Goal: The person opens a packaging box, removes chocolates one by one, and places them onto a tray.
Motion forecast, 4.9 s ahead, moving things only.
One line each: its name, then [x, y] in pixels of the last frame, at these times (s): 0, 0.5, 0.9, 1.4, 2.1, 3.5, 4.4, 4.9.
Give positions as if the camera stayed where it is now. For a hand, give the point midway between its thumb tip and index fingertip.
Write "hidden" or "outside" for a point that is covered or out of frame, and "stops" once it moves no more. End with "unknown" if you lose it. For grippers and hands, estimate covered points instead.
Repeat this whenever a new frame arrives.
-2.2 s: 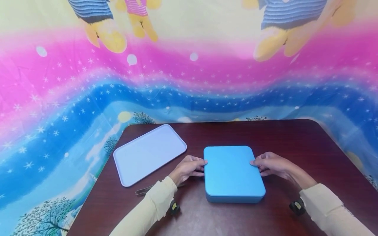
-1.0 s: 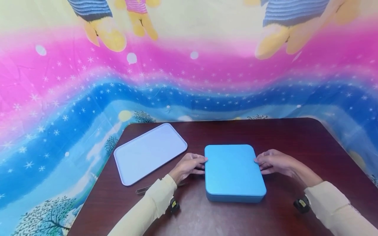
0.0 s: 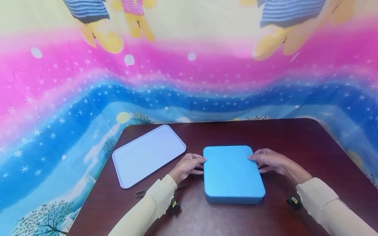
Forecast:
blue square tin lid: [232, 170] [232, 171] [233, 171] [233, 170] [233, 169] [230, 133] [229, 129] [226, 126]
left hand: [209, 161] [209, 159] [208, 159] [207, 158] [208, 157] [204, 133] [204, 131] [205, 129]
right hand: [252, 159] [253, 159] [255, 161] [255, 161] [255, 158] [261, 122] [257, 123] [251, 120]

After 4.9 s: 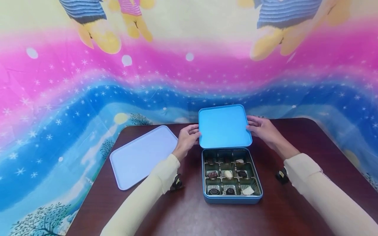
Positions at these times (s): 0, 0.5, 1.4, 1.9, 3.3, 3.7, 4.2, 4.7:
blue square tin lid: [224, 127] [222, 126] [222, 133] stops
left hand: [203, 129] [203, 128] [204, 137] [204, 139] [200, 145] [196, 150] [188, 161] [175, 178]
right hand: [249, 120] [245, 121] [243, 130] [243, 134] [254, 152] [254, 160] [255, 165] [257, 167]

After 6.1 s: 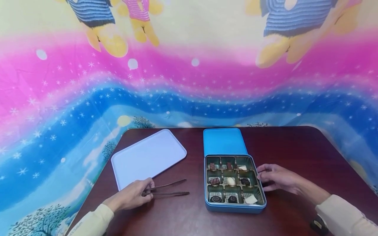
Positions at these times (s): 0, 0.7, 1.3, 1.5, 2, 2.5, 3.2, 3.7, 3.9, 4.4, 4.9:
metal tongs: [165, 190] [171, 174] [186, 158] [191, 156] [196, 157] [200, 157] [205, 156] [207, 156] [208, 155] [209, 154] [206, 155]
left hand: [154, 194] [163, 180] [180, 161] [185, 158] [190, 157] [194, 155] [200, 154] [203, 157] [203, 157] [205, 153] [204, 154]

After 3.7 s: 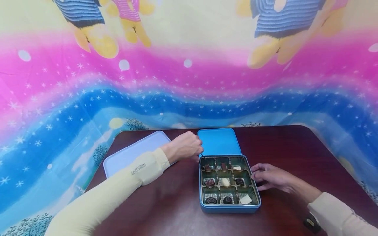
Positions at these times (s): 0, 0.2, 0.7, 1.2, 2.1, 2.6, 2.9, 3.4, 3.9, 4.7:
metal tongs: [202, 157] [202, 157] [203, 156] [200, 156] [196, 154] [189, 145] [174, 138] [156, 136] [145, 136] [140, 139]
brown rectangular chocolate: [208, 168] [208, 168] [208, 168] [208, 169] [209, 165] [207, 152] [194, 140] [173, 136] [161, 137] [156, 138]
left hand: [198, 158] [198, 158] [199, 155] [198, 155] [192, 152] [183, 144] [170, 139] [152, 138] [140, 139] [136, 141]

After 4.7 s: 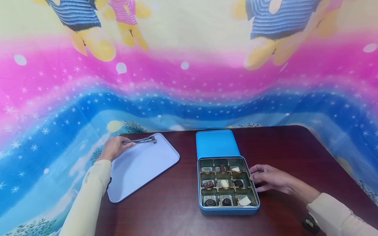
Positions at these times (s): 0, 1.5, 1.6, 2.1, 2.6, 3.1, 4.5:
metal tongs: [138, 141] [185, 141] [188, 143] [198, 151] [204, 156] [209, 157] [217, 157]
left hand: [134, 143] [178, 142] [181, 144] [193, 151] [200, 154] [206, 156] [216, 154]

